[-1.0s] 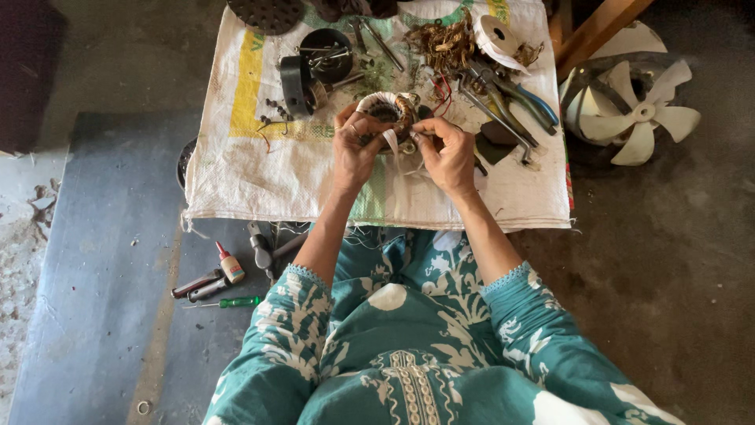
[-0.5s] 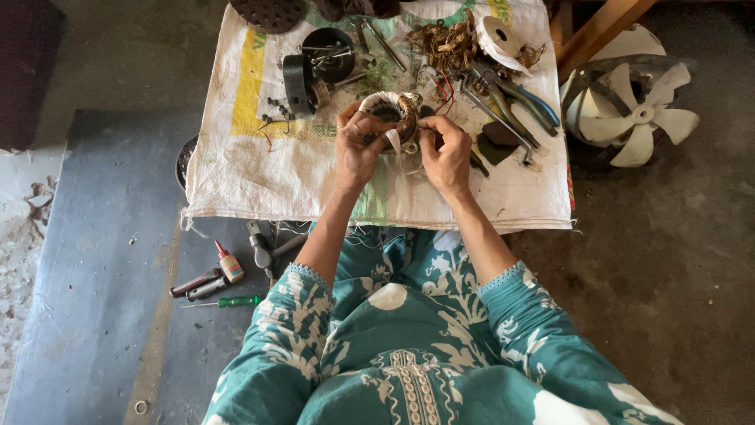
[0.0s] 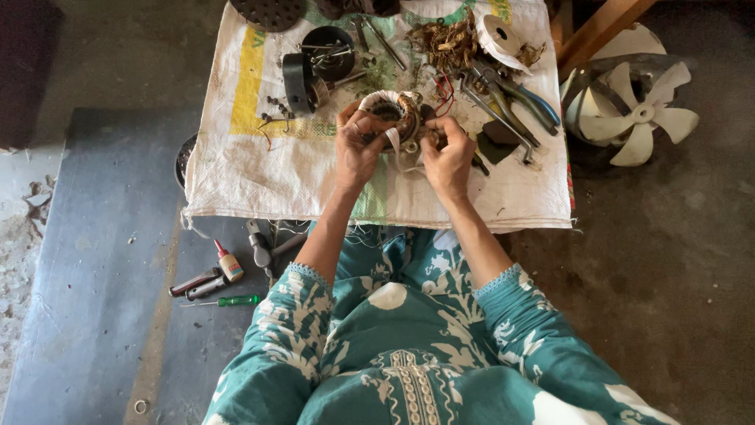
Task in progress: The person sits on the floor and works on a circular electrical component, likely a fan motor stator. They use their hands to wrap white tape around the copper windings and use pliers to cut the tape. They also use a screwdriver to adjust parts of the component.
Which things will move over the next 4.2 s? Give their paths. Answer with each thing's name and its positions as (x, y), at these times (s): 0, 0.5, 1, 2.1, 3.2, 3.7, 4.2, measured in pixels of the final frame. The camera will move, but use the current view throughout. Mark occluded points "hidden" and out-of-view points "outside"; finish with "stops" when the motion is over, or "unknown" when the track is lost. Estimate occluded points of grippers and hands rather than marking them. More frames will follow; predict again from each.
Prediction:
white tape strip: (401, 163) (405, 166) (405, 166) (399, 157) (397, 151) stops

